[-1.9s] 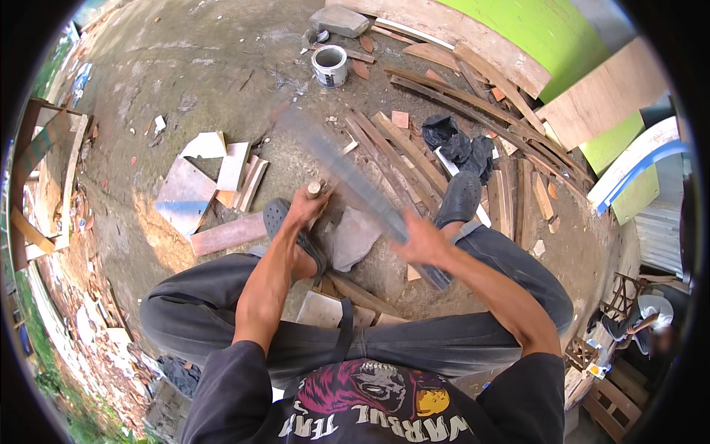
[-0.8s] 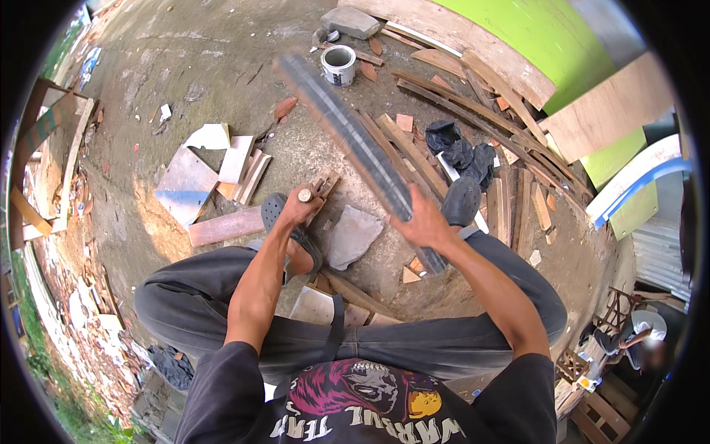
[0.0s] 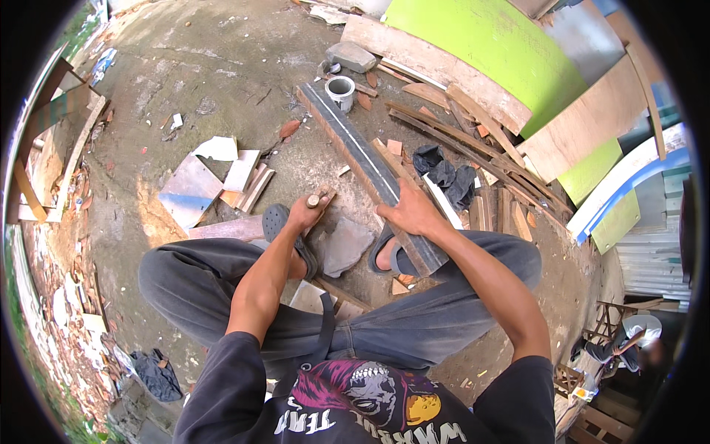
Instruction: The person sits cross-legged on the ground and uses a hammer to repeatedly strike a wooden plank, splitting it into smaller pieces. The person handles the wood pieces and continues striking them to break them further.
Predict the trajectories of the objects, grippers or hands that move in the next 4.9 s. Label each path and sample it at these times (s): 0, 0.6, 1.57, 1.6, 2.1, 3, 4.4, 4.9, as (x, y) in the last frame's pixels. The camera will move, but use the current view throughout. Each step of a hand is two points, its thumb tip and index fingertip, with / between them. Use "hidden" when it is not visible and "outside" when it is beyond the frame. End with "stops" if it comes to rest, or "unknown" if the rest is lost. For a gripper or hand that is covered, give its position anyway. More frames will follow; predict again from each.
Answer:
claw hammer with wooden handle: (313, 204) (309, 206) (251, 236) (246, 234) (227, 219) (246, 199) (252, 213) (298, 205)
long dark weathered plank: (366, 172) (371, 170) (287, 232) (279, 222) (360, 173) (332, 198) stops
left hand: (328, 199)/(318, 207) (322, 204)/(311, 213) (267, 228)/(268, 226) (258, 228)/(260, 227) (229, 209)/(231, 217) (234, 185)/(239, 203) (262, 202)/(263, 214) (305, 197)/(320, 211)
right hand: (382, 209)/(402, 189) (390, 220)/(403, 193) (352, 268)/(345, 233) (351, 264)/(344, 229) (362, 207)/(380, 186) (327, 219)/(324, 187) (323, 192)/(324, 187) (315, 238)/(317, 211)

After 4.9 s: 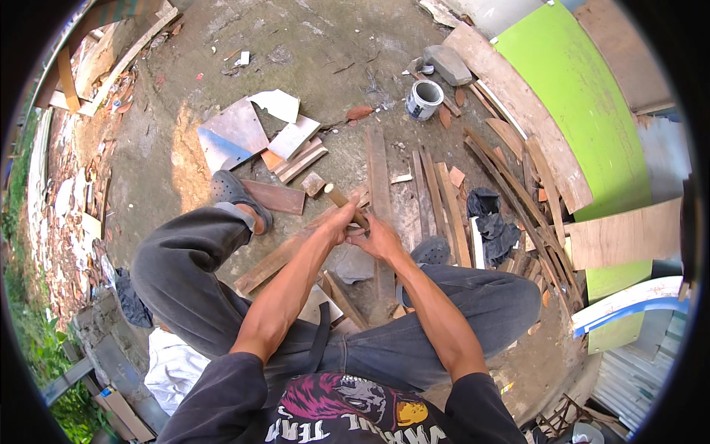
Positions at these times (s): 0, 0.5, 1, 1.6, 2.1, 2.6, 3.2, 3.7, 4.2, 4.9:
claw hammer with wooden handle: (347, 206) (378, 217) (423, 213) (426, 220) stops
long dark weathered plank: (380, 205) (380, 205) (380, 205) (380, 205) (345, 197) (387, 169) (395, 195) stops
thick light-brown plank: (288, 251) (288, 251) (307, 242) (307, 229) (296, 239) (299, 210) (329, 207) (383, 193) (382, 208) (332, 112)
left hand: (356, 195)/(364, 213) (376, 234)/(378, 220) (360, 226)/(365, 195) (327, 225)/(346, 198) (316, 230)/(332, 205) (317, 206)/(330, 177) (368, 191)/(369, 139) (296, 208)/(298, 220) (319, 209)/(332, 208) (319, 75)/(256, 77)
right hand: (349, 242)/(362, 215) (371, 232)/(378, 222) (415, 213)/(420, 213) (424, 214)/(420, 226) (356, 263)/(373, 238) (391, 208)/(408, 192) (376, 153)/(408, 131) (453, 168)/(465, 149) (478, 187)/(485, 169) (459, 182)/(479, 171)

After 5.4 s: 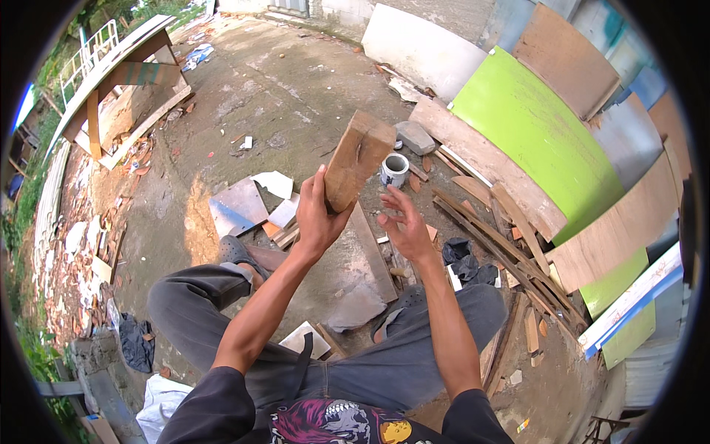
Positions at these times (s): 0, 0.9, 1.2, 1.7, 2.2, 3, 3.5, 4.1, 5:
claw hammer with wooden handle: (398, 273) (398, 273) hidden hidden hidden (399, 272) (394, 272) (405, 235) (334, 258)
thick light-brown plank: (351, 169) (302, 234) (326, 220) (328, 215) (309, 208) (253, 213) (260, 221) (253, 225) (249, 217)
left hand: (353, 201)/(319, 165) (319, 225)/(287, 236) (319, 228)/(322, 201) (333, 231)/(278, 205) (253, 213)/(275, 204) (267, 227)/(268, 218) (247, 225)/(254, 214) (245, 207)/(240, 209) (240, 191)/(234, 197)
right hand: (378, 217)/(392, 187) (323, 306)/(348, 282) (347, 262)/(372, 229) (409, 191)/(401, 198) (404, 197)/(394, 206) (399, 281)/(404, 279) (391, 281)/(395, 281) (399, 241)/(410, 238) (330, 267)/(336, 270)

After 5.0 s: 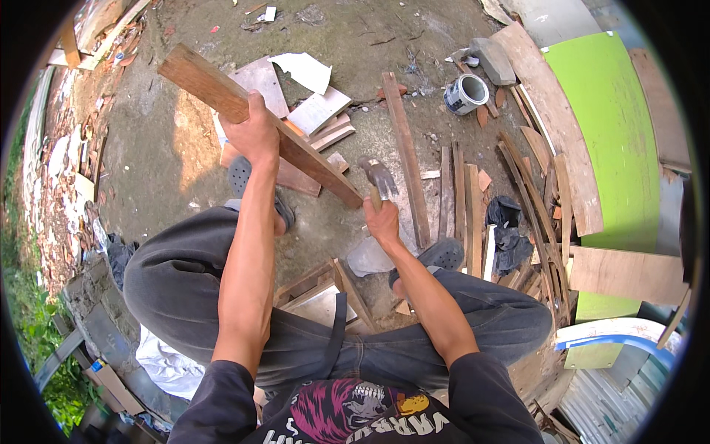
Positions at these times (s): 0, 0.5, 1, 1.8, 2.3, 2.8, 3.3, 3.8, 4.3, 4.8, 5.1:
claw hammer with wooden handle: (376, 192) (383, 189) (378, 196) (387, 210) (454, 210) (449, 210) (443, 192) (450, 200) (442, 194) (440, 191) (451, 194)
thick light-brown plank: (266, 131) (263, 132) (263, 136) (280, 123) (295, 150) (331, 171) (333, 176) (341, 178) stops
left hand: (254, 91)/(243, 98) (257, 104)/(248, 105) (258, 119)/(253, 115) (262, 73)/(241, 80) (240, 103)/(238, 116) (266, 151)/(274, 164) (280, 159)/(280, 179) (365, 194)/(356, 175) stops
right hand: (366, 199)/(371, 201) (370, 201)/(375, 206) (366, 207)/(370, 213) (377, 224)/(379, 232) (443, 218)/(444, 227) (432, 212)/(433, 221) (423, 192)/(429, 203) (437, 198)/(436, 209) (431, 200)/(431, 205) (442, 204)/(446, 205) (455, 199)/(455, 194)

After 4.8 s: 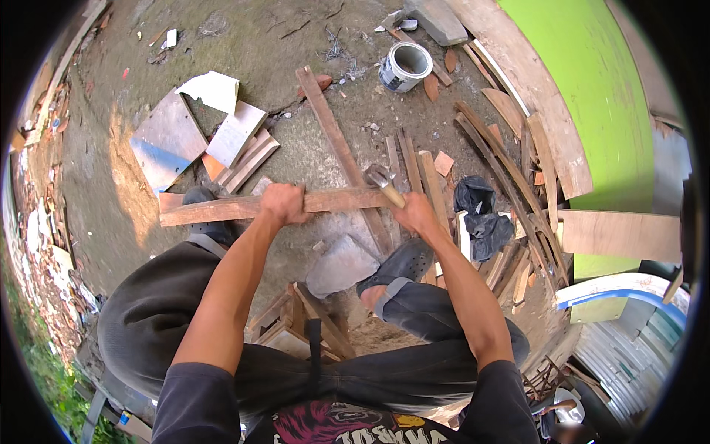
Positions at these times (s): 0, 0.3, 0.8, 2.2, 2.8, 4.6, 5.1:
claw hammer with wooden handle: (389, 190) (404, 191) (402, 193) (399, 223) (398, 224) (387, 241) (386, 243)
left hand: (309, 215)/(295, 196) (308, 216)/(294, 197) (306, 219)/(294, 197) (306, 217)/(306, 189) (309, 212)/(311, 192) stops
right hand: (394, 206)/(400, 204) (409, 197)/(409, 189) (418, 198)/(418, 192) (391, 245)/(399, 248) (390, 247)/(398, 246) (390, 259)/(399, 254) (394, 260)/(401, 253)

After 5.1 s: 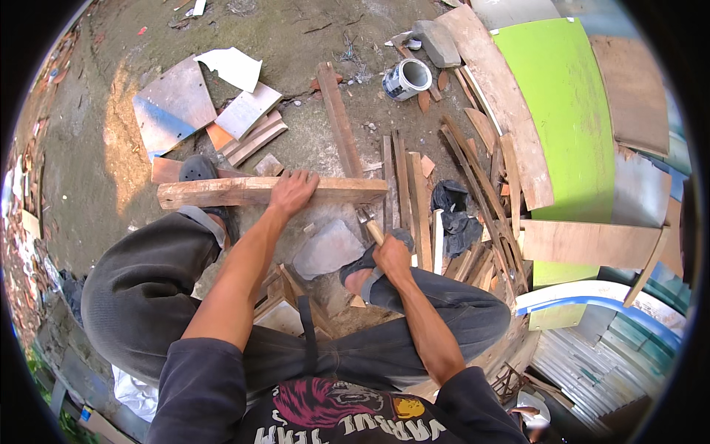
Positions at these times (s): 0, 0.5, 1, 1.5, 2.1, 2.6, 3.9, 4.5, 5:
claw hammer with wooden handle: (374, 230) (371, 218) (363, 229) (345, 229) (346, 232) (384, 213) (403, 205) stops
thick light-brown plank: (272, 191) (270, 190) (272, 189) (276, 190) (276, 188) (279, 185) (288, 181) (288, 174) (280, 182)
left hand: (306, 189)/(314, 176) (302, 190)/(309, 175) (298, 189)/(307, 175) (301, 201)/(309, 175) (297, 200)/(308, 172) (294, 198)/(306, 168) (304, 193)/(306, 165) (307, 188)/(311, 157) (308, 196)/(303, 173)
right hand: (381, 246)/(387, 240) (380, 237)/(385, 232) (367, 242)/(380, 243) (345, 239)/(361, 242) (354, 235)/(370, 234) (373, 224)/(383, 232) (396, 212)/(402, 225) (397, 206)/(385, 226) (397, 208)/(385, 226)

